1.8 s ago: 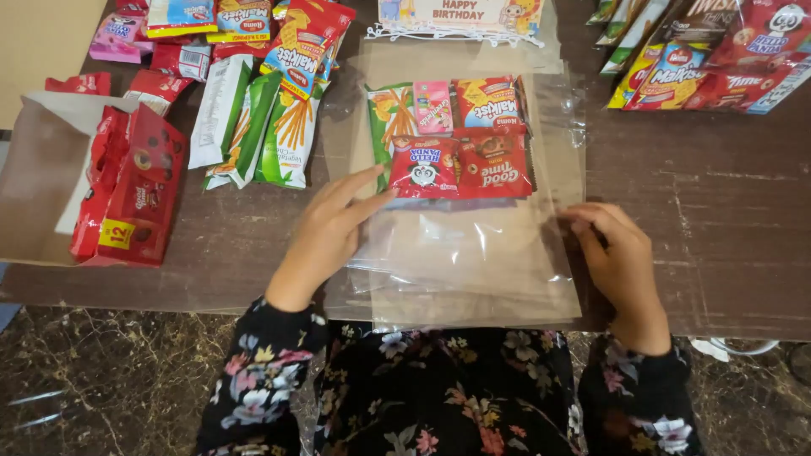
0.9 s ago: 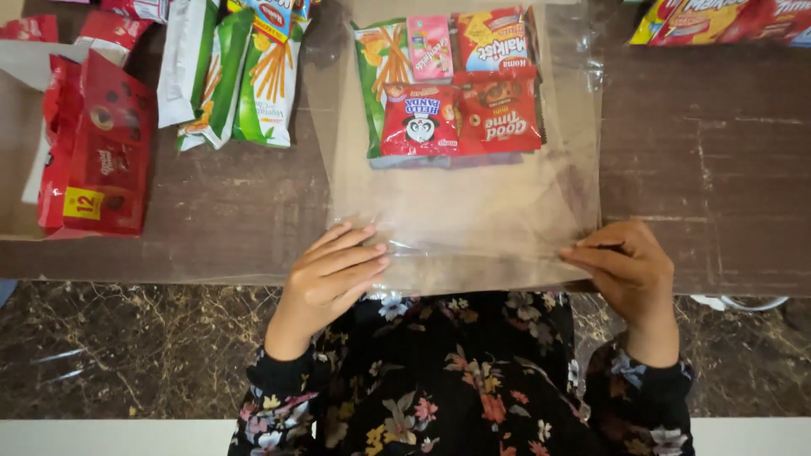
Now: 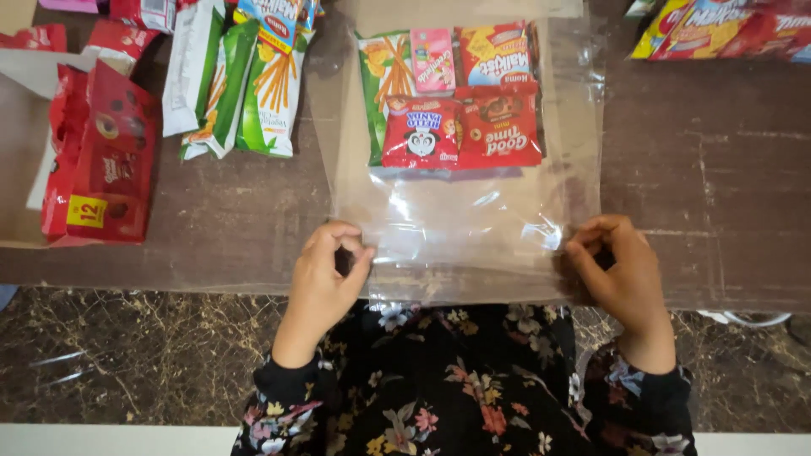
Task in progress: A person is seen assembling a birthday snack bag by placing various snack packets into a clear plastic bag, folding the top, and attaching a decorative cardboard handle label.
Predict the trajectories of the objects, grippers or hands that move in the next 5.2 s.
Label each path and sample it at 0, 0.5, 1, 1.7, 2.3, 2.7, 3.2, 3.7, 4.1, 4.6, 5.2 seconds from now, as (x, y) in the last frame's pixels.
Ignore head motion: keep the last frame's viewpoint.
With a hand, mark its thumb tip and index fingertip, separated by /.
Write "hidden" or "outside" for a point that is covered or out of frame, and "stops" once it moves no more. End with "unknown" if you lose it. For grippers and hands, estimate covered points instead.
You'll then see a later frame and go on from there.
white plastic handle: hidden hidden hidden outside outside outside outside outside (634, 2) (634, 65) (619, 49)
left hand: (371, 252)/(357, 237) (368, 40)/(366, 29) outside outside outside outside outside outside outside outside outside
right hand: (572, 247)/(584, 228) (626, 87)/(611, 71) outside outside outside outside outside outside outside (558, 29)/(563, 26) (562, 7)/(564, 26)

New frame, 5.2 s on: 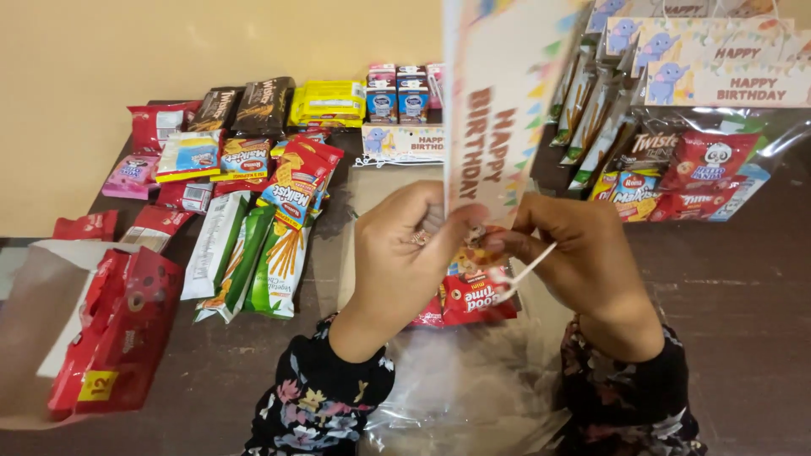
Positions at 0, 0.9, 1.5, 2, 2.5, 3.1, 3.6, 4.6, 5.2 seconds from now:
Happy Birthday cardboard label: (497, 120) (504, 172) (494, 219) (495, 252) (499, 272) (490, 291) (477, 281) (467, 281) (444, 259)
white plastic handle: (532, 265) (527, 230) (541, 214) (572, 238) (610, 229) (600, 230) (606, 237) (589, 236) (510, 248)
left hand: (477, 211)/(466, 208) (478, 210)/(468, 216) (474, 208)/(463, 207) (482, 207)/(467, 216) (489, 213)/(475, 232) (478, 210)/(468, 224) (484, 217)/(492, 216) (478, 212)/(481, 213) (416, 166)/(461, 163)
right hand: (488, 238)/(492, 246) (495, 216)/(494, 206) (497, 212)/(492, 198) (490, 215)/(490, 212) (516, 202)/(520, 203) (511, 210)/(512, 214) (502, 215)/(512, 209) (516, 200)/(511, 206) (453, 240)/(459, 242)

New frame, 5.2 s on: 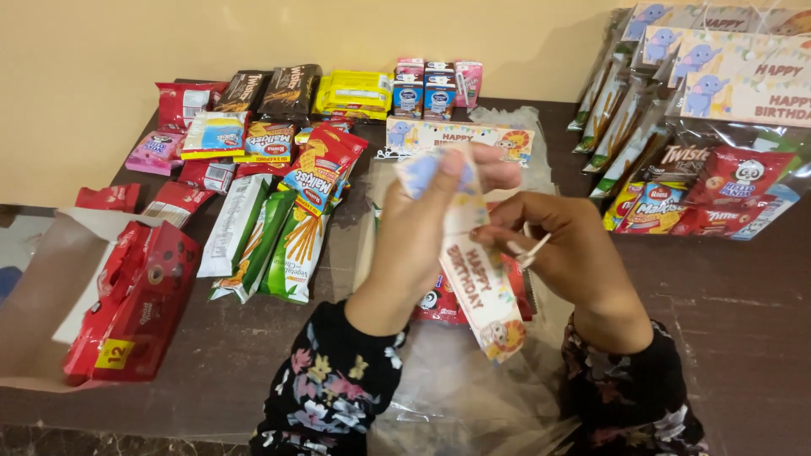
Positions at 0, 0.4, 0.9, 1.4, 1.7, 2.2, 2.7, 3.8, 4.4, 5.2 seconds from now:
Happy Birthday cardboard label: (469, 253) (366, 210) (338, 178) (388, 185) (445, 203) (454, 208) (471, 216) (536, 226) (548, 257) (506, 272)
white plastic handle: (537, 247) (511, 256) (522, 240) (522, 190) (553, 183) (545, 201) (531, 211) (522, 244) (528, 244) (536, 245)
left hand: (455, 156)/(497, 158) (260, 123)/(295, 110) (224, 124)/(217, 67) (369, 128)/(387, 100) (442, 154)/(452, 130) (451, 166)/(460, 121) (467, 185)/(482, 134) (518, 245)/(523, 232) (499, 269)/(528, 239) (499, 256)/(523, 257)
right hand: (480, 235)/(485, 237) (467, 251)/(473, 252) (482, 225)/(491, 239) (555, 190)/(527, 186) (561, 199)/(557, 181) (573, 205)/(564, 196) (556, 209)/(544, 204) (536, 244)/(561, 234) (557, 226)/(545, 237) (549, 248)/(557, 252)

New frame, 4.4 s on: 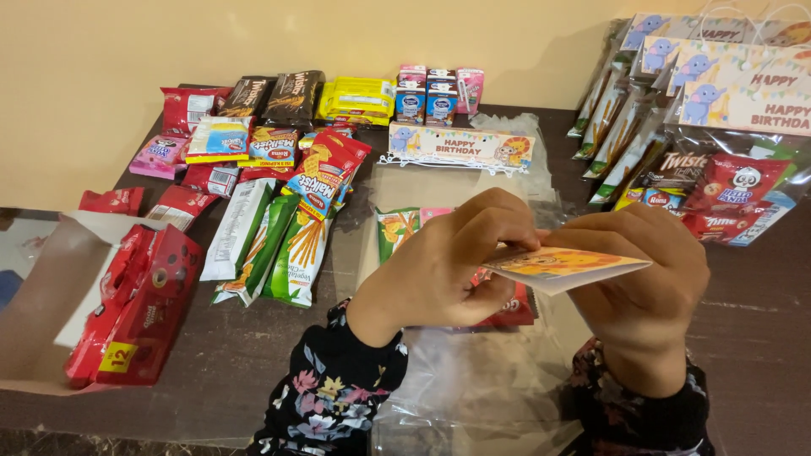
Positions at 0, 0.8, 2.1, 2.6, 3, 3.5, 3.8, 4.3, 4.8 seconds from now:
Happy Birthday cardboard label: (551, 265) (510, 279) (529, 270) (518, 224) (525, 223) (531, 228) (526, 221) (591, 187) (516, 127)
white plastic handle: (530, 252) (539, 252) hidden (562, 238) (569, 241) (597, 221) (614, 210) (643, 190) (613, 149)
left hand: (502, 275)/(531, 247) (504, 264)/(527, 265) (514, 278)/(524, 245) (520, 238)/(510, 228) (525, 242)/(527, 207) (515, 247)/(527, 222) (520, 239)/(529, 209) (517, 250)/(528, 227) (480, 205)/(490, 179)
right hand: (560, 234)/(548, 244) (552, 255)/(560, 259) (546, 268)/(561, 247) (542, 245)/(556, 245) (539, 243)/(540, 222) (533, 247)/(539, 255) (535, 243)/(531, 231) (622, 193)/(626, 152) (642, 170)/(630, 161)

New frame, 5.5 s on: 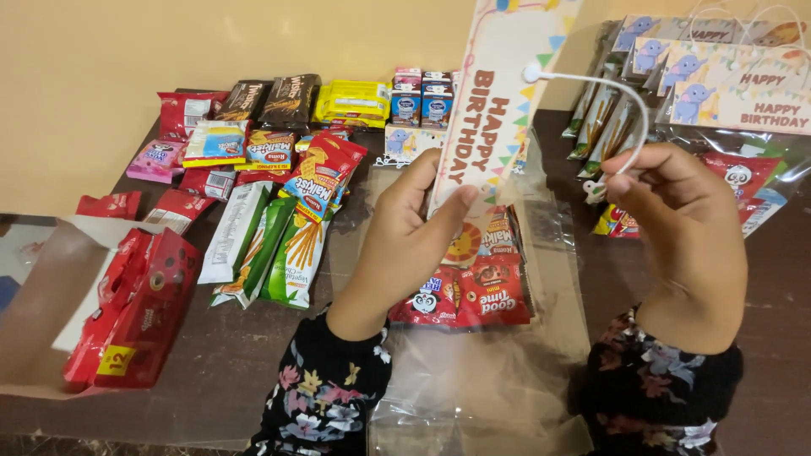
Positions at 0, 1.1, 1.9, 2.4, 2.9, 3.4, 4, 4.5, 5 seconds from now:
Happy Birthday cardboard label: (492, 114) (554, 148) (570, 272) (523, 303) (530, 308) (528, 308) (523, 315) (522, 317) (510, 298)
white plastic handle: (637, 108) (709, 160) (658, 228) (659, 309) (678, 314) (668, 325) (667, 329) (668, 333) (655, 309)
left hand: (473, 184)/(480, 159) (521, 216)/(515, 216) (498, 211)/(516, 201) (510, 246)/(524, 237) (525, 242)/(523, 248) (528, 250)/(530, 251) (516, 261)/(532, 254) (523, 274)/(536, 249) (517, 251)/(526, 241)
right hand: (613, 175)/(607, 169) (572, 216)/(590, 207) (546, 240)/(550, 203) (545, 252)/(559, 235) (555, 250)/(557, 243) (557, 249)/(548, 245) (553, 257)/(549, 253) (552, 267)/(547, 257) (551, 235)/(555, 238)

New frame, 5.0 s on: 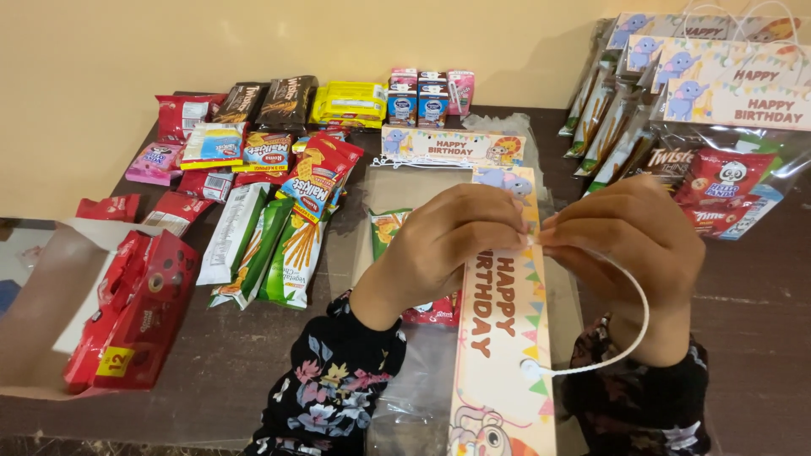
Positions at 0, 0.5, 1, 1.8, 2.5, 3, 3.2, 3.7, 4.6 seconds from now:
Happy Birthday cardboard label: (503, 298) (494, 304) (496, 142) (498, 167) (556, 230) (606, 294) (598, 339) (581, 390) (581, 390)
white plastic handle: (646, 308) (643, 314) (611, 164) (585, 170) (698, 183) (705, 229) (669, 291) (649, 345) (649, 345)
clear plastic bag of snacks: (447, 309) (447, 309) (447, 309) (447, 309) (447, 309) (447, 309) (447, 309) (447, 309) (459, 351)
left hand: (509, 251)/(518, 240) (512, 264)/(518, 245) (494, 204)/(494, 199) (489, 198)/(493, 204) (451, 199)/(457, 159) (360, 244)/(367, 214) (376, 314)/(390, 301) (360, 349)/(362, 336) (373, 327)/(362, 314)
right hand: (543, 235)/(547, 237) (530, 252)/(532, 247) (541, 220)/(535, 204) (598, 161)/(575, 188) (588, 219)/(605, 178) (646, 253)/(679, 215) (630, 311)/(662, 284) (605, 346)/(600, 326) (551, 333)/(558, 319)

